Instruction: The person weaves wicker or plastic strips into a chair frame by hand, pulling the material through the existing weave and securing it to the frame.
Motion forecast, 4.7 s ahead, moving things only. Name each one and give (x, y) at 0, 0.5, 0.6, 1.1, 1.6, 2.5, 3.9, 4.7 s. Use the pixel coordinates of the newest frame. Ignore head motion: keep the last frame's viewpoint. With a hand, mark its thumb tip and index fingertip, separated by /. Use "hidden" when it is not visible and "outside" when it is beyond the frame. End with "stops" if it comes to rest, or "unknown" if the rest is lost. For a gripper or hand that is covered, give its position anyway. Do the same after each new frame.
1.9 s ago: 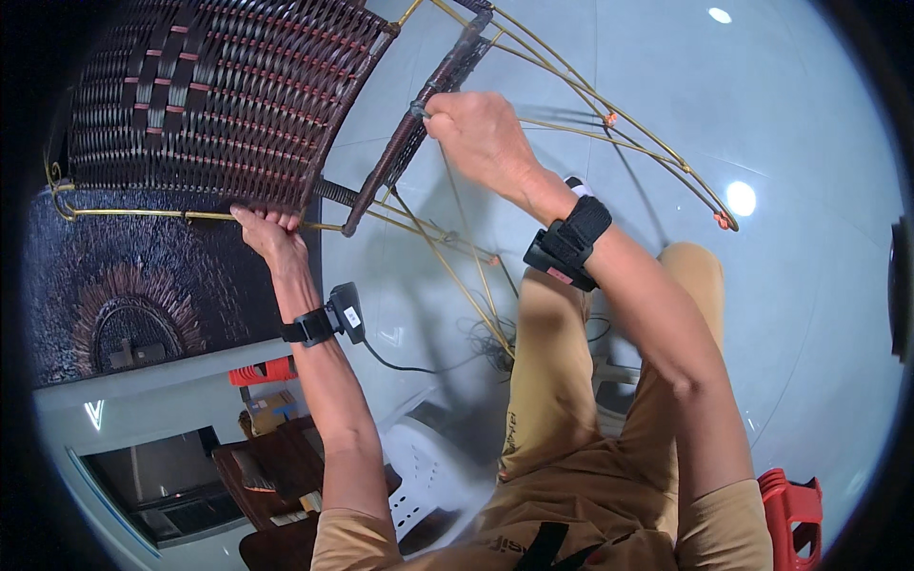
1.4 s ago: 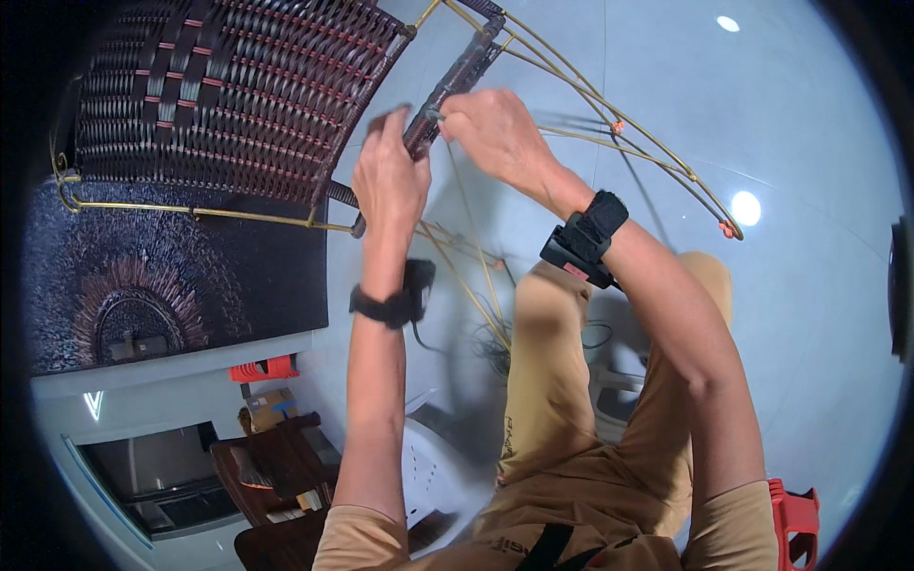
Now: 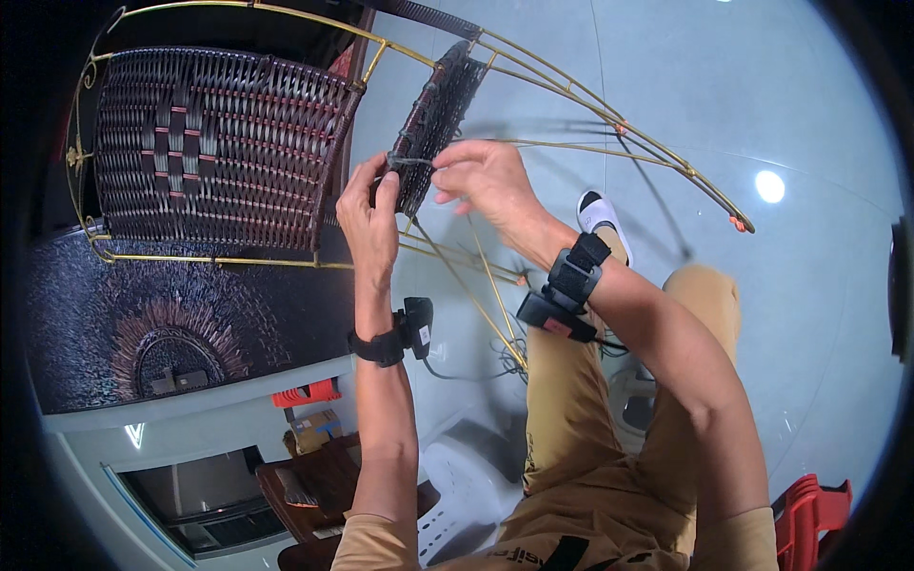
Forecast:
dark wicker chair with gold metal frame: (411, 143) (423, 139) (422, 137) (428, 133) stops
gray plastic weaving strip: (411, 161) (421, 160) (424, 162) (420, 167) (423, 167) (417, 164) (456, 145) (459, 156)
left hand: (389, 174)/(389, 158) (400, 171)/(399, 156) (401, 169)/(399, 155) (410, 175)/(407, 159) (412, 172)/(409, 157) (415, 167)/(410, 145) (431, 157)/(411, 157) (417, 156)/(406, 155)
right hand: (442, 176)/(440, 171) (439, 186)/(432, 176) (440, 179)/(432, 172) (444, 170)/(434, 168) (444, 158)/(438, 165) (434, 161)/(428, 161) (459, 156)/(461, 162) (471, 167)/(469, 173)

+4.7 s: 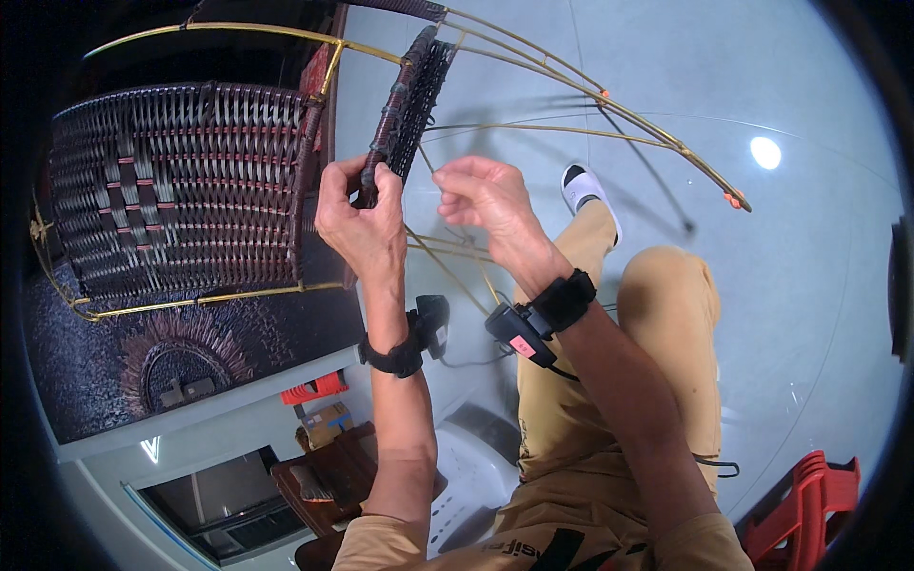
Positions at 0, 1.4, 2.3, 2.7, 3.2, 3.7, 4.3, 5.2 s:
dark wicker chair with gold metal frame: (396, 137) (382, 133) (372, 149) (389, 141) (404, 132) stops
gray plastic weaving strip: (427, 161) (421, 127) (435, 128) (440, 129) (431, 132) (415, 144) (405, 148) hidden
left hand: (380, 169)/(369, 168) (400, 170)/(386, 157) (420, 154)/(404, 160) (426, 156)/(408, 163) (410, 155)/(388, 163) (404, 155)/(386, 165) stops
right hand: (441, 173)/(440, 177) (445, 123)/(435, 128) (435, 117)/(435, 120) (455, 123)/(451, 128) (451, 133)/(443, 131) (429, 138)/(421, 123) (410, 145)/(413, 141) (423, 144)/(429, 139)

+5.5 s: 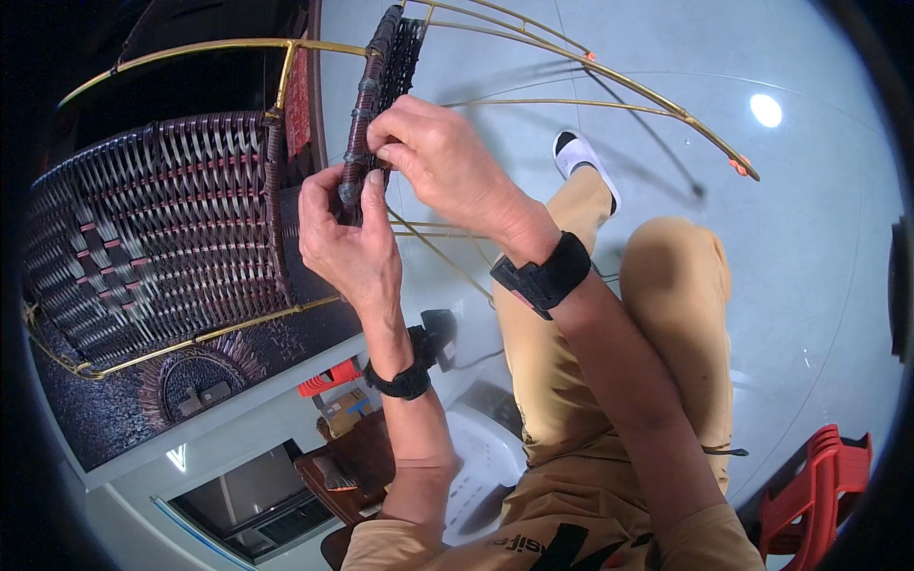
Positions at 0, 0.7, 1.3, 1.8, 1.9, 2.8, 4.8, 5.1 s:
dark wicker chair with gold metal frame: (361, 131) (369, 132) (370, 130) (371, 129) (369, 130) (367, 132) (328, 215) (354, 226)
left hand: (372, 171)/(351, 175) (376, 175)/(352, 158) (375, 173)/(354, 156) (374, 174)/(354, 156) (374, 176)/(355, 158) (380, 172)/(358, 146) (434, 198)/(383, 172) (347, 407)/(317, 406)
right hand: (388, 146)/(389, 142) (381, 144)/(391, 115) (385, 141)/(384, 131) (386, 145)/(386, 130) (385, 147)/(389, 131) (390, 145)/(389, 142) (437, 177)/(442, 180) (449, 180)/(454, 176)

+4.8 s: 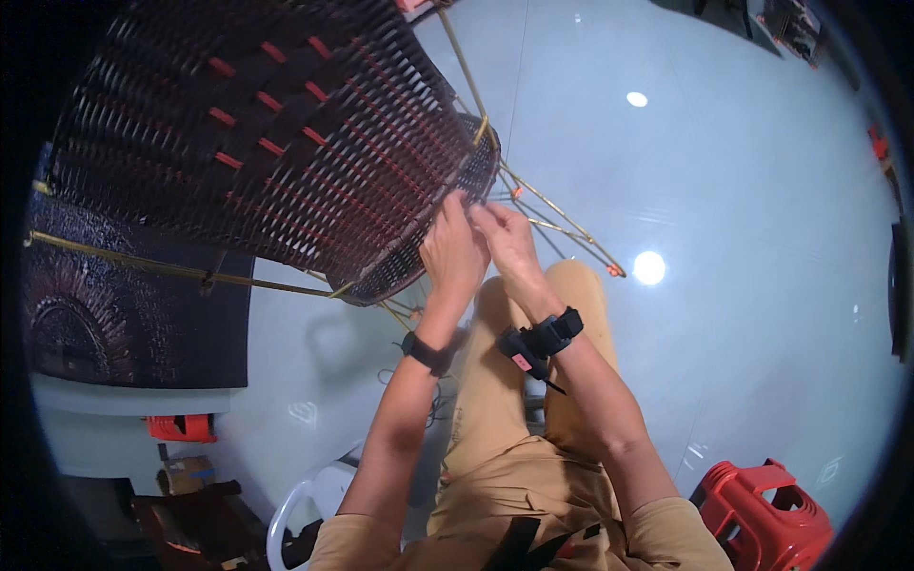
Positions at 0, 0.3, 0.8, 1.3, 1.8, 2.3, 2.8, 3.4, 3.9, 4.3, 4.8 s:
dark wicker chair with gold metal frame: (393, 207) (395, 226) (384, 246) (380, 246) (376, 211) (397, 175) (473, 170) (493, 162) (471, 155) (563, 146) (562, 218)
left hand: (472, 222)/(456, 197) (358, 343)/(343, 326) (244, 275)/(213, 264) (251, 263)/(233, 264) (241, 202)/(232, 206) (274, 157)/(257, 163) (444, 139)/(441, 139) (405, 150)/(369, 119) (343, 173)/(361, 193) (530, 258)/(531, 255) (441, 185)/(432, 168)
right hand: (476, 213)/(469, 219) (484, 216)/(481, 218) (488, 207)/(487, 210) (492, 203)/(502, 185) (460, 141)/(457, 121) (469, 106)/(470, 109) (575, 149)/(558, 159) (632, 267)/(625, 254) (564, 121)/(647, 91) (747, 100)/(772, 90) (668, 365)/(732, 323)

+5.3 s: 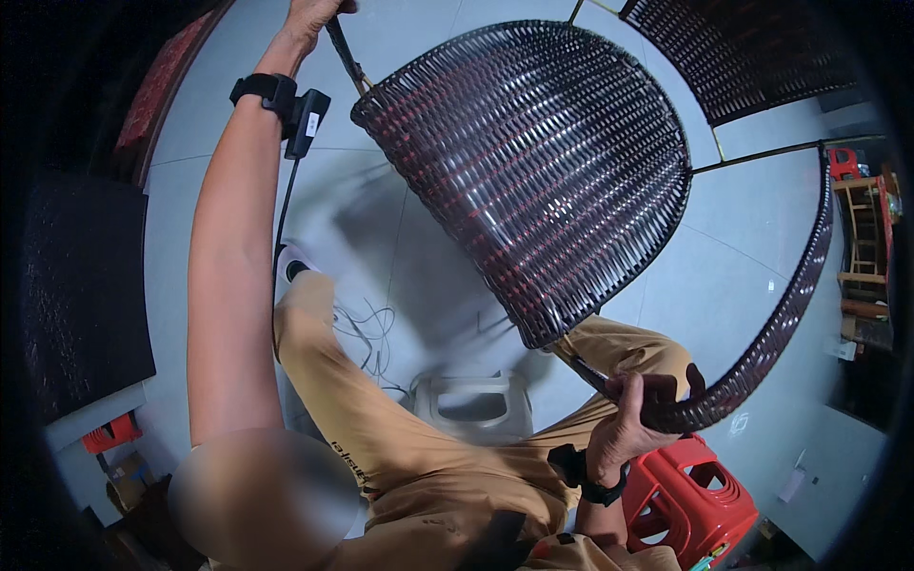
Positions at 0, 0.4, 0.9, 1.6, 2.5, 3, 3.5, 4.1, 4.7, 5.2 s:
dark wicker chair with gold metal frame: (550, 164) (533, 168) (503, 174) (532, 206) (515, 192) (517, 189) (514, 198) (514, 200) (520, 188) (520, 187)
left hand: outside (338, 11)/(317, 25) (265, 165)/(268, 189) (253, 180)/(253, 193) (235, 195)/(236, 209) (456, 301)/(476, 253) (456, 299)/(484, 253) (486, 301)/(523, 257) (513, 303)/(537, 250) (515, 292)/(542, 250)
right hand: (638, 371)/(686, 364) (687, 352)/(708, 352) (733, 230)/(753, 226) (709, 237)/(740, 237) (492, 291)/(490, 269) (477, 295)/(472, 278) (487, 271)/(479, 256) (485, 268)/(484, 247) (486, 268)/(491, 241) (481, 277)/(494, 243)

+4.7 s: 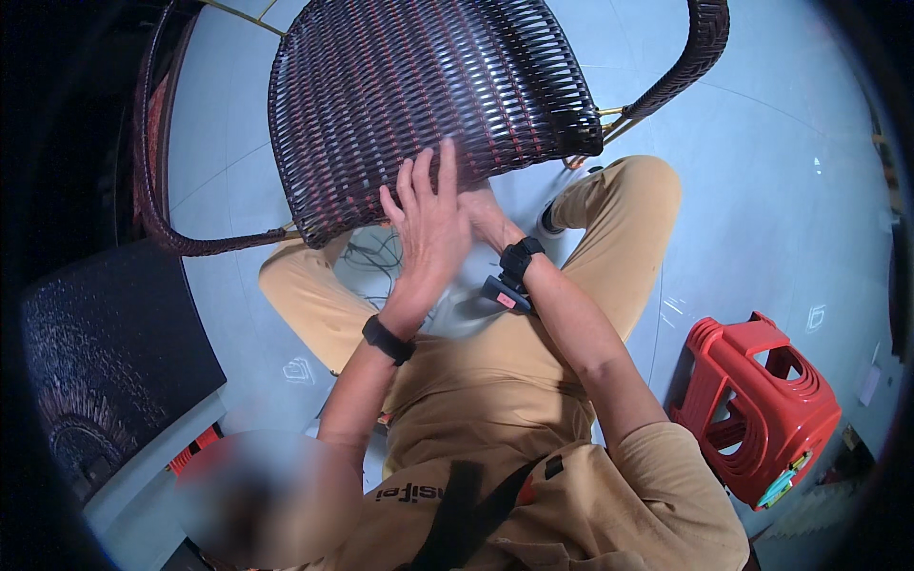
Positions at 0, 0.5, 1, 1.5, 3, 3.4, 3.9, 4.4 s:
dark wicker chair with gold metal frame: (428, 93) (428, 92) (427, 91) (421, 93) (400, 90) stops
left hand: (457, 206)/(448, 145) (454, 195)/(458, 143) (400, 230)/(395, 213) (351, 217)/(369, 204) (356, 209)/(384, 181) (353, 211)/(383, 184) stops
right hand: (439, 181)/(441, 153) (438, 191)/(443, 154) (458, 170)/(458, 159) (477, 183)/(475, 159) (435, 171)/(422, 164) (443, 169)/(434, 159) (433, 203)/(429, 176) (420, 203)/(408, 194)

